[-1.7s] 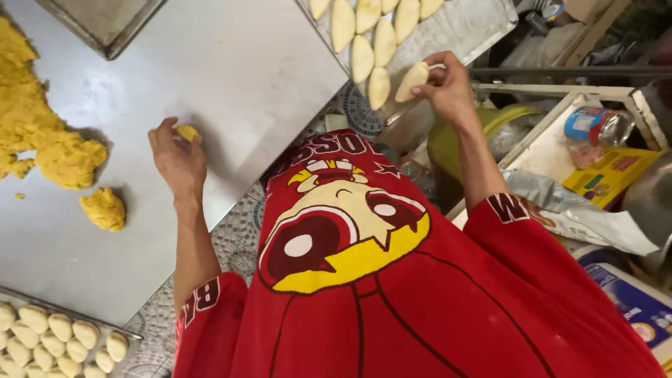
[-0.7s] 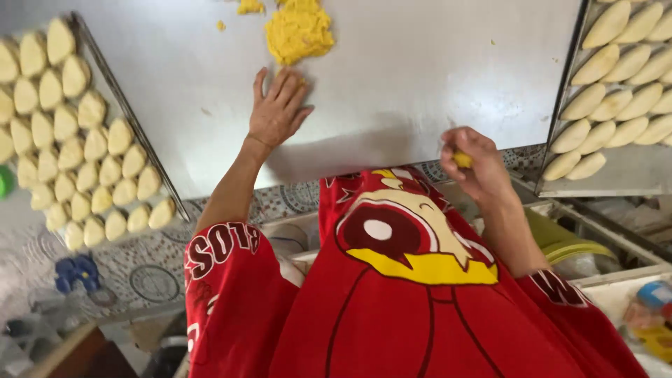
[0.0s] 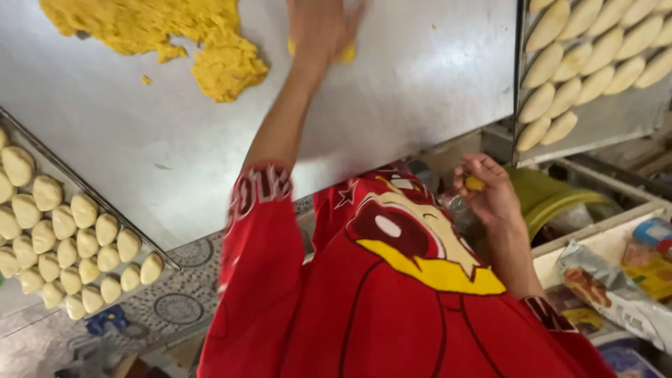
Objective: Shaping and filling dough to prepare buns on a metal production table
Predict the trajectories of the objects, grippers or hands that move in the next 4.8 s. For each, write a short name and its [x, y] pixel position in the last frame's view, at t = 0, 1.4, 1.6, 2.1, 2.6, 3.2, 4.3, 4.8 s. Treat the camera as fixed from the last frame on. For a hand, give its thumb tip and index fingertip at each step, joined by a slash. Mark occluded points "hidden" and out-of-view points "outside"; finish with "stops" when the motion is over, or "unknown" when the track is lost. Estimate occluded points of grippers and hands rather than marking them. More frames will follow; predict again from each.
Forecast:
pale dough bun: hidden hidden hidden hidden outside [398, 91] [448, 143] [480, 126]
small yellow filling piece: [475, 183] [501, 56] [549, 39] [565, 22] outside [458, 92] [446, 158] [477, 133]
yellow filling lump: [323, 49] [328, 61] [316, 68] stops
left hand: [368, 68]/[358, 24] [366, 62]/[360, 26] outside outside outside [396, 98]/[384, 66] [446, 152]/[444, 137] [466, 131]/[477, 107]
right hand: [475, 162]/[466, 156] [507, 55]/[498, 40] [549, 26]/[550, 20] [576, 21]/[567, 6] outside [417, 97]/[418, 88] [446, 155]/[447, 130] [474, 143]/[491, 110]

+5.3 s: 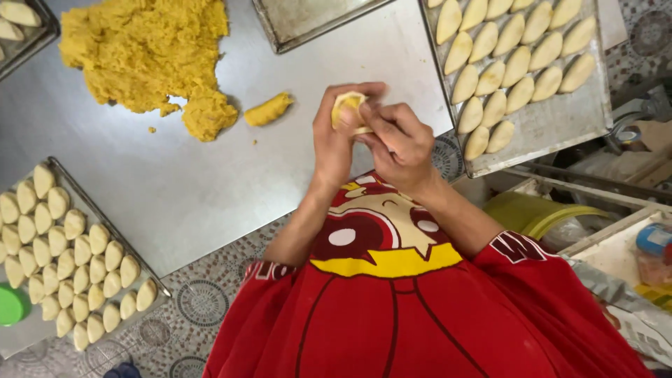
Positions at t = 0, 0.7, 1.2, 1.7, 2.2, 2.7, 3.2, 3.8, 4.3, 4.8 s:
pale dough bun: [351, 110] [357, 129] [339, 139] [355, 134] [359, 133] [527, 135] [528, 129] [529, 123] stops
yellow filling lump: [268, 109] [268, 109] [268, 109] [268, 109] [268, 109] [275, 107] [335, 145] [328, 150] [276, 110] [276, 110]
small yellow filling piece: hidden hidden hidden hidden hidden hidden hidden hidden [439, 77] [466, 59]
left hand: [355, 103]/[364, 88] [374, 151]/[350, 96] [260, 213]/[207, 190] [264, 211]/[238, 193] [239, 179]/[231, 165] [287, 116]/[276, 101] [349, 152]/[327, 133] [321, 147]/[315, 135] outside outside
right hand: [358, 133]/[361, 119] [343, 103]/[345, 64] [300, 124]/[307, 94] [358, 150]/[363, 144] [352, 130]/[345, 102] [515, 142]/[533, 122] [491, 117]/[506, 92] [316, 143]/[317, 130] [421, 77]/[433, 75] [442, 66]/[456, 61]

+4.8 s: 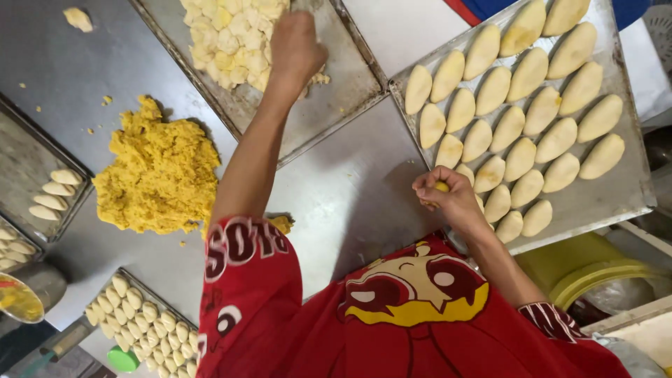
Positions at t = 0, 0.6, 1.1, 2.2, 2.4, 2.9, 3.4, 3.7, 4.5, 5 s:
pale dough bun: hidden [245, 334] [287, 288] [323, 333] [283, 374] [284, 370] [336, 302] [301, 280] [344, 238] [351, 242]
small yellow filling piece: [441, 187] [283, 325] [311, 285] [324, 314] [291, 352] [286, 348] hidden hidden hidden hidden
left hand: [309, 56]/[309, 42] [268, 318]/[244, 288] [282, 277]/[290, 273] outside/[282, 330] [275, 361]/[297, 336] [280, 357]/[302, 337] [357, 260]/[362, 259] [349, 285]/[299, 241] [275, 320]/[254, 296] [264, 320]/[257, 305]
right hand: [417, 193]/[429, 191] [252, 327]/[249, 315] [307, 295]/[304, 274] [326, 318]/[326, 300] [308, 347]/[300, 343] [312, 344]/[299, 345] [334, 316]/[333, 309] [292, 270]/[284, 231] [353, 226]/[347, 225] [302, 268]/[300, 228]

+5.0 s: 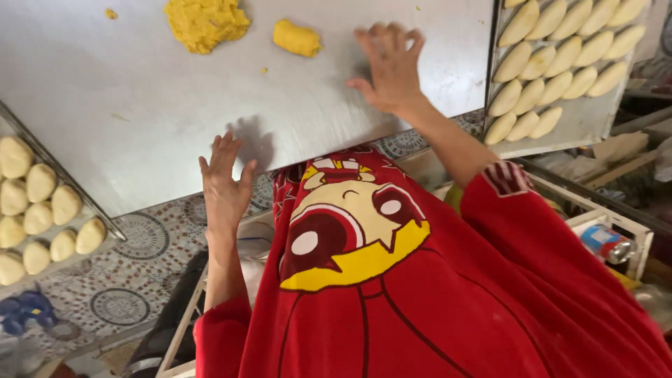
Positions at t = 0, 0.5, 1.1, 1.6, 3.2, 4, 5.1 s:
pale dough bun: [387, 96] [396, 100] [567, 123] [561, 116] stops
pale dough bun: hidden hidden hidden hidden hidden outside [455, 116]
yellow filling lump: [297, 39] [297, 39] [331, 91] [361, 110] [258, 20] [254, 34] [254, 34]
small yellow filling piece: hidden hidden hidden hidden hidden outside [491, 129]
left hand: [252, 161]/[241, 141] [294, 63]/[296, 16] [341, 97]/[334, 84] [381, 115]/[367, 96] outside outside [457, 124]/[451, 109]
right hand: [352, 87]/[359, 38] [399, 115]/[408, 100] [560, 129]/[583, 116] [548, 136]/[587, 110] outside outside [450, 131]/[461, 117]

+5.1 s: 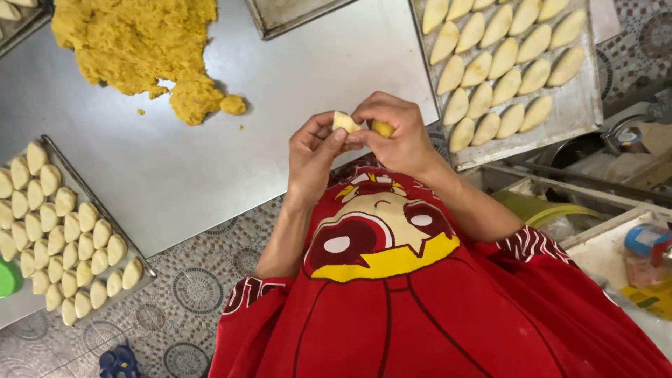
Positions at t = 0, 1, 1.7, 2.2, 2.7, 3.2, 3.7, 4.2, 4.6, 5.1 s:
pale dough bun: [345, 124] [333, 117] [317, 118] [308, 109] [342, 142] [338, 139] [334, 136] [339, 133] [343, 131] [558, 125]
yellow filling lump: [233, 105] [233, 105] [233, 105] [233, 105] [233, 105] [233, 105] [233, 105] [233, 105] [233, 105] [246, 117]
small yellow filling piece: [382, 128] [328, 129] [303, 120] [302, 112] hidden hidden hidden hidden hidden hidden
left hand: [344, 129]/[346, 119] [322, 117]/[320, 109] [306, 120]/[310, 84] [288, 86]/[321, 92] [364, 136]/[355, 96] [277, 167]/[226, 126] [310, 172]/[276, 137] [348, 185]/[339, 150] [238, 145]/[236, 131] [246, 119]/[247, 106]
right hand: [346, 137]/[350, 124] [322, 136]/[323, 103] [317, 111]/[316, 96] [308, 129]/[304, 103] [337, 136]/[337, 132] [278, 125]/[277, 84] [308, 118]/[296, 103] [298, 130]/[302, 102] [346, 138]/[341, 122] [548, 128]/[573, 111]

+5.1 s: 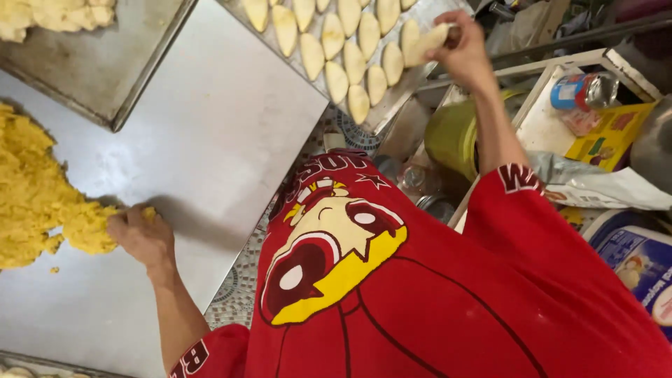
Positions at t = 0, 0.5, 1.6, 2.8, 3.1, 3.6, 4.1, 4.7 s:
pale dough bun: [411, 42] [411, 42] [411, 42] [420, 45] [423, 46] [411, 17] [409, 7] [409, 9]
pale dough bun: [430, 42] [424, 8] [426, 18] outside outside outside outside outside
yellow filling lump: [148, 213] [190, 225] [195, 224] [201, 224] stops
left hand: [147, 217]/[140, 204] [198, 224]/[182, 214] [204, 219]/[180, 214] [406, 33]/[410, 17] [411, 47]/[421, 37] [407, 23]/[403, 2] [411, 47]/[422, 12] [439, 45]/outside
right hand: [421, 52]/[432, 25] [429, 10]/outside outside outside outside [429, 1]/outside outside [424, 19]/outside

